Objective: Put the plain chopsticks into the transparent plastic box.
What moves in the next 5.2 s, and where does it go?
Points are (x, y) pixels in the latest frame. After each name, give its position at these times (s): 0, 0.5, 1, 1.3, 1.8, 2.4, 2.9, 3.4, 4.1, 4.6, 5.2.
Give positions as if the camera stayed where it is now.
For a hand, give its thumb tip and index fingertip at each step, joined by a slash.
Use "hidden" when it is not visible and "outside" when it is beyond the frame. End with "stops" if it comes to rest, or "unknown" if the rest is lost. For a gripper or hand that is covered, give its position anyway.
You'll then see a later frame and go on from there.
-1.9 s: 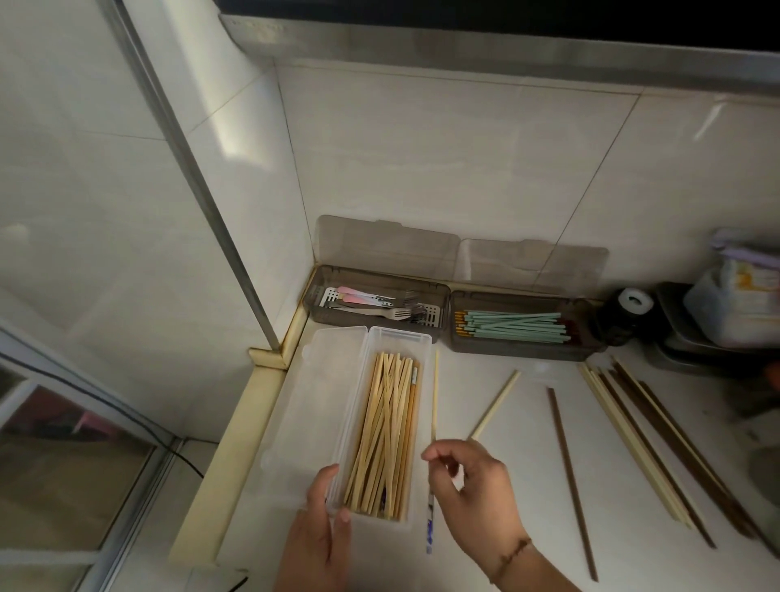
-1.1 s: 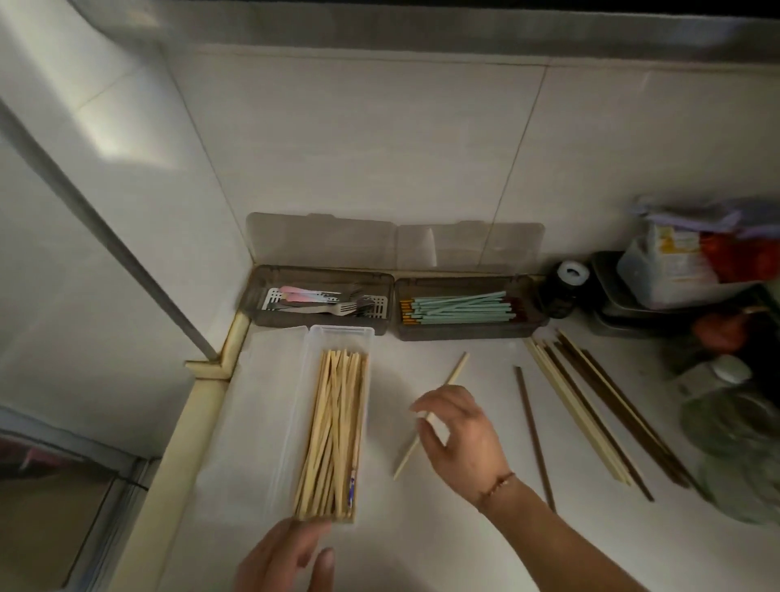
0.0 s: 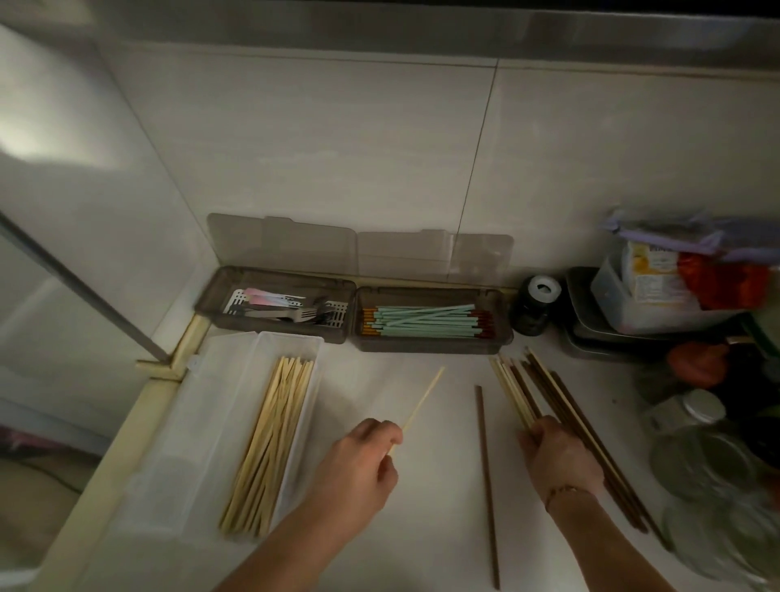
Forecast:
transparent plastic box with hinged lid: (262, 437) (262, 437) (262, 437) (262, 437) (261, 439) (293, 447) stops
plain light bamboo chopstick: (402, 432) (253, 444) (261, 444) hidden hidden hidden hidden hidden hidden hidden hidden
plain light bamboo chopstick: (536, 430) (526, 435) (366, 412) (267, 424) (274, 447) hidden hidden hidden hidden hidden hidden
plain light bamboo chopstick: hidden hidden hidden (527, 443) (527, 443) (527, 443) (519, 458) (518, 469) (284, 441) (286, 454) hidden
plain light bamboo chopstick: hidden hidden hidden hidden hidden hidden hidden (437, 476) (437, 476) (437, 476) (519, 469)
left hand: (389, 457)/(404, 437) (257, 462)/(268, 441) (275, 449)/(290, 432) (218, 495)/(237, 476) (211, 478)/(232, 450) (245, 501)/(272, 474) (253, 496)/(272, 469) (246, 485)/(267, 466) (243, 493)/(253, 452) (244, 491)/(256, 455) (246, 485)/(260, 457)
right hand: (519, 429)/(530, 438) (523, 438)/(536, 450) (368, 412)/(355, 402) (260, 433)/(258, 430) (262, 455)/(279, 434) (526, 452)/(536, 449) (517, 463)/(521, 479) (502, 465)/(513, 474) (286, 439)/(281, 445) (270, 464)/(271, 442) (527, 452)/(533, 459)

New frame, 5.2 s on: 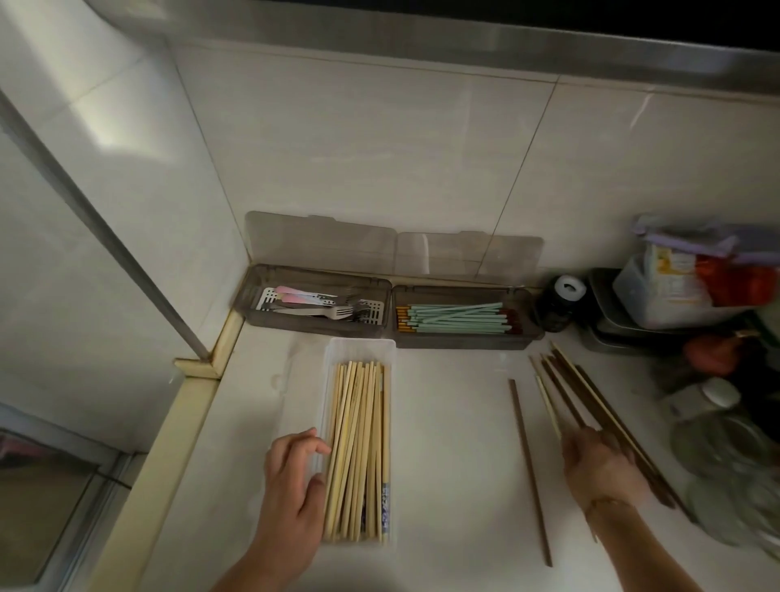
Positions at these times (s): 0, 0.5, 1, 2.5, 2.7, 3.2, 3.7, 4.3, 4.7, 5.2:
plain light bamboo chopstick: (565, 454) (543, 441) (356, 426) hidden hidden hidden hidden hidden hidden hidden
plain tan wooden chopstick: (568, 428) (568, 428) (568, 428) (363, 426) (364, 449) hidden hidden hidden hidden hidden
plain light bamboo chopstick: (604, 413) (604, 413) (604, 413) (604, 413) (604, 413) (604, 413) (604, 413) (571, 428) (562, 430) (549, 403)
dark brown wooden chopstick: (590, 439) (590, 439) (590, 439) (590, 439) (590, 439) (590, 439) (580, 446) (566, 446) (532, 458) (532, 458)
dark brown wooden chopstick: (636, 444) (636, 444) (636, 444) (636, 444) (636, 444) (636, 444) (636, 444) (600, 460) (596, 467) (596, 467)
left hand: (318, 476)/(336, 447) (320, 476)/(339, 455) (316, 482)/(335, 454) (318, 483)/(339, 464) stops
right hand: (567, 439)/(570, 446) (553, 440)/(546, 439) (358, 423)/(352, 422) (369, 435)/(356, 436) (363, 465)/(364, 446) (528, 401)/(537, 379) (540, 449)/(562, 424) (572, 439)/(576, 428) (559, 438)/(565, 437) (556, 420)/(552, 419)

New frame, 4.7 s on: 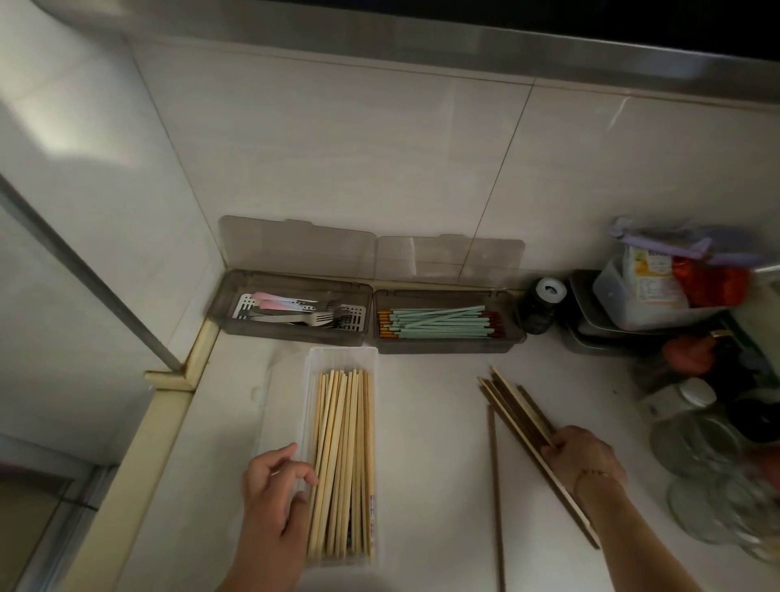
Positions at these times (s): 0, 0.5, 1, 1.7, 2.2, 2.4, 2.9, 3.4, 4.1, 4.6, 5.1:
plain light bamboo chopstick: (544, 437) (526, 412) (317, 451) hidden hidden hidden hidden hidden hidden hidden hidden
plain light bamboo chopstick: (539, 455) (539, 455) (539, 455) (539, 455) (530, 453) (524, 454) (418, 412) (333, 459) hidden hidden hidden
brown wooden chopstick: (497, 500) (497, 500) (497, 500) (497, 500) (497, 500) (497, 500) (497, 500) (497, 500) (485, 487) (338, 452) (338, 458)
right hand: (541, 441)/(548, 440) (538, 424)/(534, 424) (338, 465)/(337, 457) (538, 440)/(530, 440) (535, 452)/(531, 444) (530, 450)/(530, 450) (418, 430)/(400, 421) (341, 473)/(335, 447) (489, 479)/(474, 451) (354, 420)/(341, 421) (343, 436)/(350, 436)

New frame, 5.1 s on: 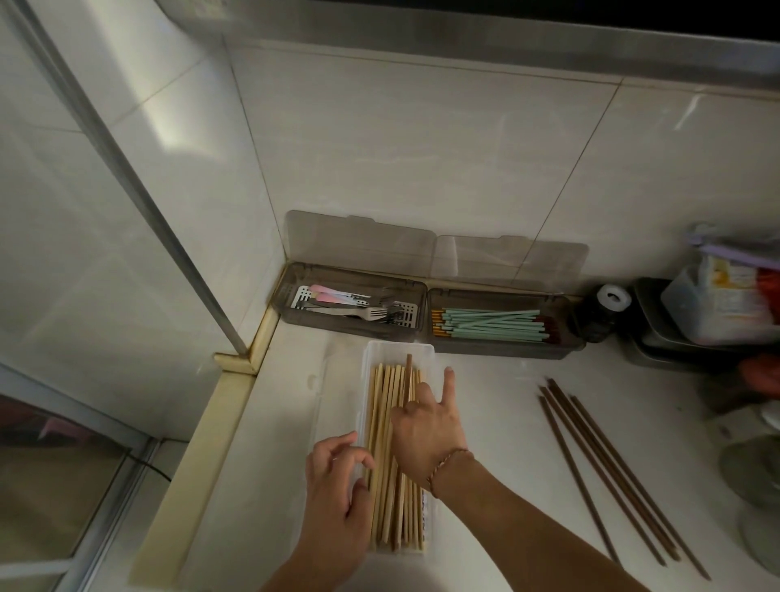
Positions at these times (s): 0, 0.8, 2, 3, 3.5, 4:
dark brown wooden chopstick: (581, 482) (581, 482) (570, 488) (396, 448) (395, 457) (395, 457)
right hand: (400, 429)/(405, 430) (405, 432)/(403, 422) (557, 480)/(566, 476) (401, 445)/(399, 434) (457, 430)/(451, 423) (575, 452)/(584, 453)

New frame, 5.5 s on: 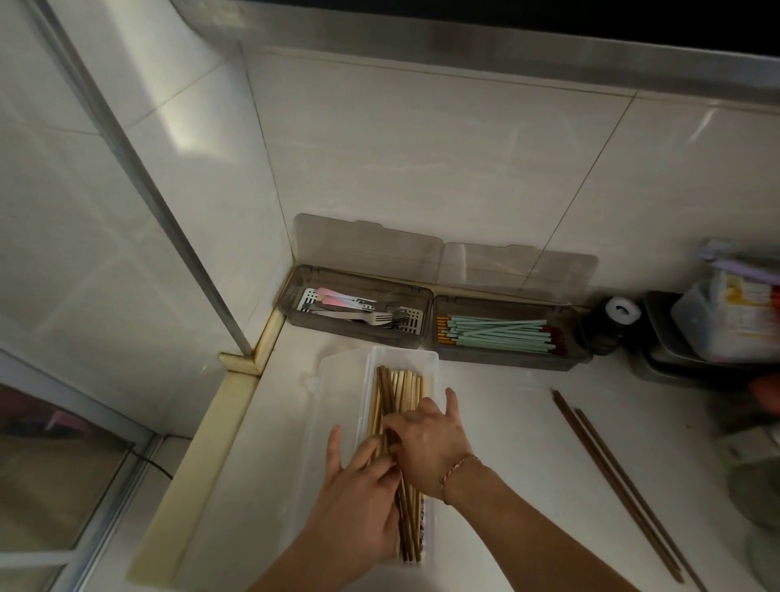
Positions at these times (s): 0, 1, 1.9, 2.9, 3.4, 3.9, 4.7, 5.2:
dark brown wooden chopstick: (615, 485) (615, 486) (536, 445) (395, 463) (395, 465) (395, 465) (395, 465) hidden
dark brown wooden chopstick: (619, 483) (619, 483) (619, 483) (619, 483) (619, 483) (614, 485) (436, 418) (390, 463)
left hand: (398, 497)/(408, 462) (379, 483)/(368, 419) (373, 481)/(368, 420) (374, 478)/(367, 418) (375, 480)/(368, 420) (374, 481)/(370, 422) (374, 480)/(367, 419) (370, 480)/(363, 418)
right hand: (393, 448)/(389, 427) (599, 478)/(608, 476) (539, 436)/(519, 429) (389, 467)/(383, 439) (478, 425)/(474, 413) (599, 472)/(607, 467) (425, 430)/(414, 398) (384, 474)/(378, 433)

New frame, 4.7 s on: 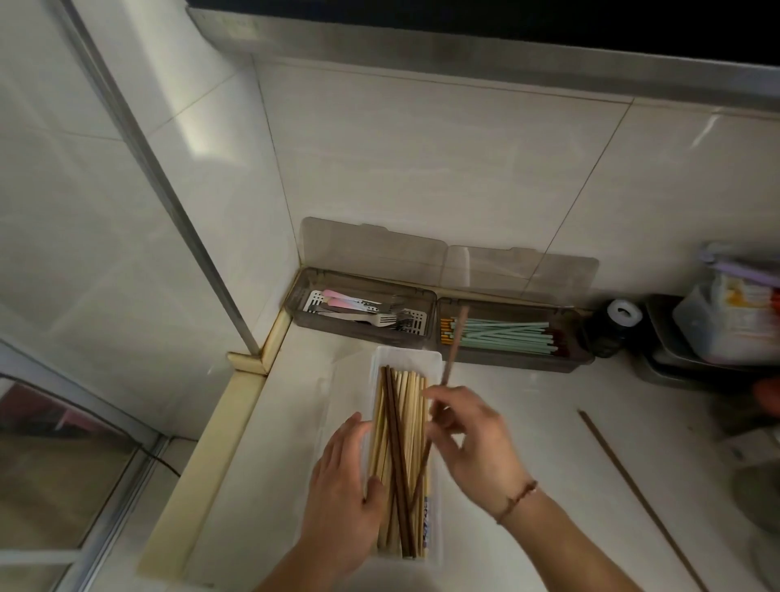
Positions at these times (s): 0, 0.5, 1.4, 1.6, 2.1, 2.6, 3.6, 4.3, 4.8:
transparent plastic box with hinged lid: (397, 454) (397, 453) (397, 454) (398, 454) (400, 454) (394, 455) (392, 456) (388, 456) (353, 452)
dark brown wooden chopstick: (439, 413) (394, 458) (406, 461) hidden hidden hidden hidden hidden hidden
dark brown wooden chopstick: (645, 502) (645, 502) (645, 502) (645, 502) (625, 507) (418, 434) (401, 459) hidden hidden
left hand: (378, 476)/(372, 416) (374, 476)/(368, 415) (378, 476)/(372, 417) (376, 480)/(373, 419) (378, 477)/(377, 420) (370, 476)/(347, 425) (310, 470)/(295, 447) (281, 449)/(288, 457) (241, 438)/(251, 428)
right hand: (428, 427)/(417, 395) (388, 470)/(383, 431) (407, 489)/(402, 461) (467, 478)/(450, 459) (611, 487)/(611, 490) (415, 408)/(402, 405) (395, 435)/(389, 415) (419, 450)/(433, 412) (406, 469)/(396, 432)

